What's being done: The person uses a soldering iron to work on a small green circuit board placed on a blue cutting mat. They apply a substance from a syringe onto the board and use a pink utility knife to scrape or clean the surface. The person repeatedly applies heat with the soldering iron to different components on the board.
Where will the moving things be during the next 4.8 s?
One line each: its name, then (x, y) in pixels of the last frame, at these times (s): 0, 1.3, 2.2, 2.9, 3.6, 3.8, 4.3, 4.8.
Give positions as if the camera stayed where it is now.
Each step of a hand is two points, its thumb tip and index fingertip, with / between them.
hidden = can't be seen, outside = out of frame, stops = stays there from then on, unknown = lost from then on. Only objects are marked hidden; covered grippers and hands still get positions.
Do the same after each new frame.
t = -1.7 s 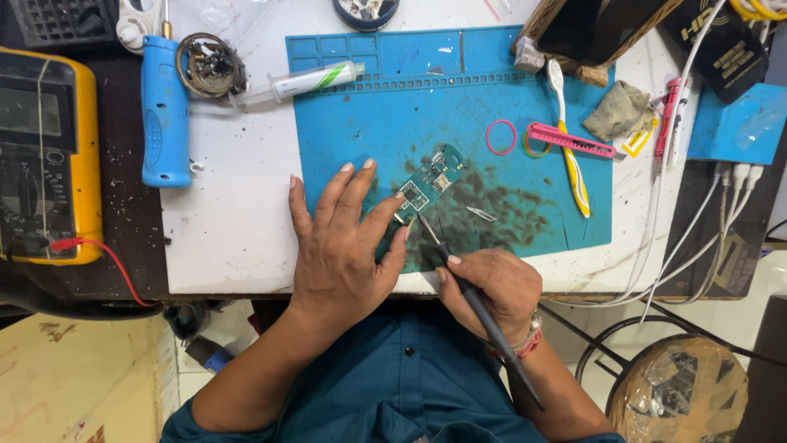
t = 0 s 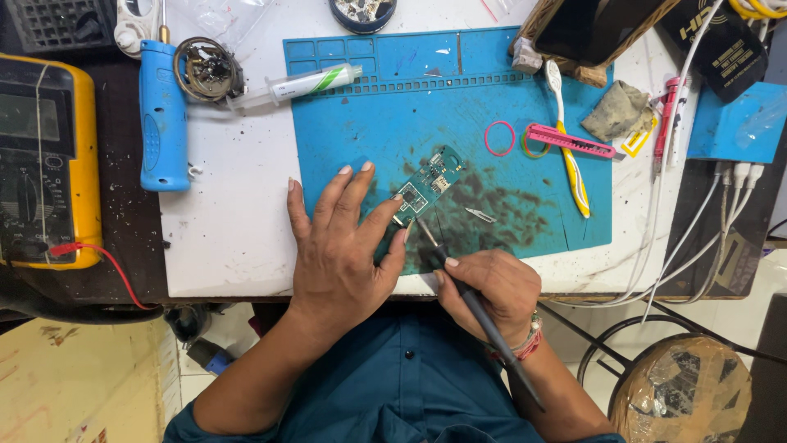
black soldering iron: (473, 304) (475, 298) (477, 297) (475, 292) (489, 297) (482, 301) (473, 308) (470, 307)
small green circuit board: (425, 186) (426, 186) (426, 188) (426, 187) (433, 205) (425, 218) stops
left hand: (403, 236)/(394, 200) (403, 236)/(394, 202) (404, 236)/(395, 200) (403, 236)/(395, 200) (396, 237)/(404, 185) (392, 232)/(415, 182) (403, 248)/(396, 225) (406, 248)/(398, 224)
right hand: (440, 270)/(454, 263) (447, 264)/(459, 256) (448, 262)/(459, 253) (444, 260)/(455, 247) (462, 265)/(477, 253) (454, 271)/(467, 260) (440, 276)/(453, 268) (440, 276)/(454, 268)

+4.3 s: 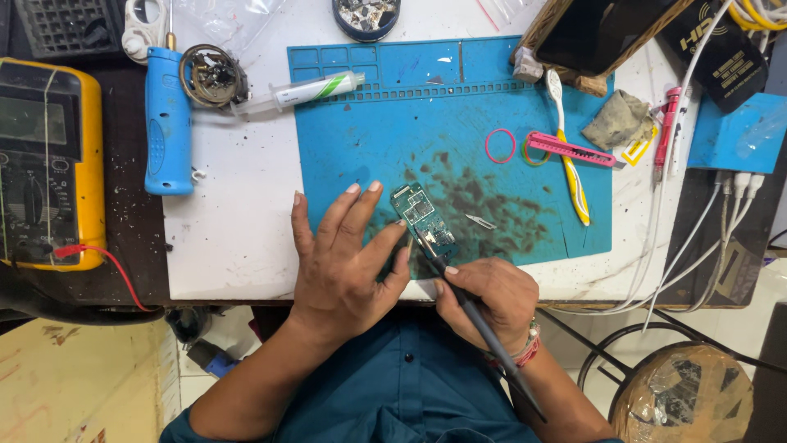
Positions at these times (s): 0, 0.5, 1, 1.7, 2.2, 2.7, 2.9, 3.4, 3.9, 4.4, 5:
black soldering iron: (472, 311) (470, 310) (472, 310) (473, 311) (479, 308) (481, 305) (482, 305) (476, 310) (471, 311) (470, 312) (481, 279)
left hand: (403, 251)/(397, 228) (406, 251)/(399, 228) (405, 250)/(402, 227) (408, 251)/(404, 227) (410, 249)/(405, 227) (410, 249)/(405, 227) (411, 249)/(406, 227) (410, 251)/(405, 227) (409, 251)/(403, 227) (407, 251)/(402, 227) (365, 235)/(336, 196)
right hand: (440, 279)/(453, 271) (440, 279)/(454, 272) (442, 278)/(454, 270) (443, 278)/(456, 270) (449, 274)/(462, 265) (453, 271)/(466, 262) (454, 269)/(467, 261) (446, 276)/(459, 267) (442, 281)/(454, 273) (443, 283)/(455, 272) (448, 253)/(466, 224)

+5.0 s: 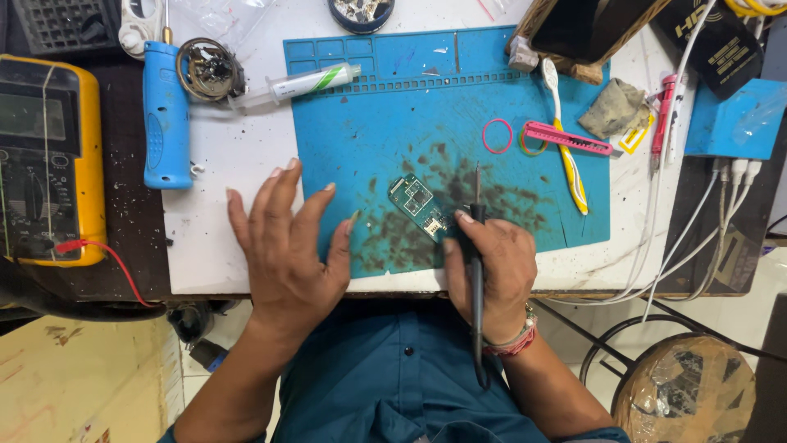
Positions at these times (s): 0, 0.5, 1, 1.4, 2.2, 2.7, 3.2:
black soldering iron: (477, 271) (485, 273) (479, 297) (474, 298) stops
small green circuit board: (425, 210) (428, 212) (428, 187) stops
left hand: (362, 230)/(333, 191) (383, 240)/(383, 180) (403, 241)/(386, 201) stops
right hand: (444, 246)/(462, 216) (459, 250)/(474, 229) (459, 268)/(469, 253) (447, 269)/(460, 261) (447, 271)/(456, 264) stops

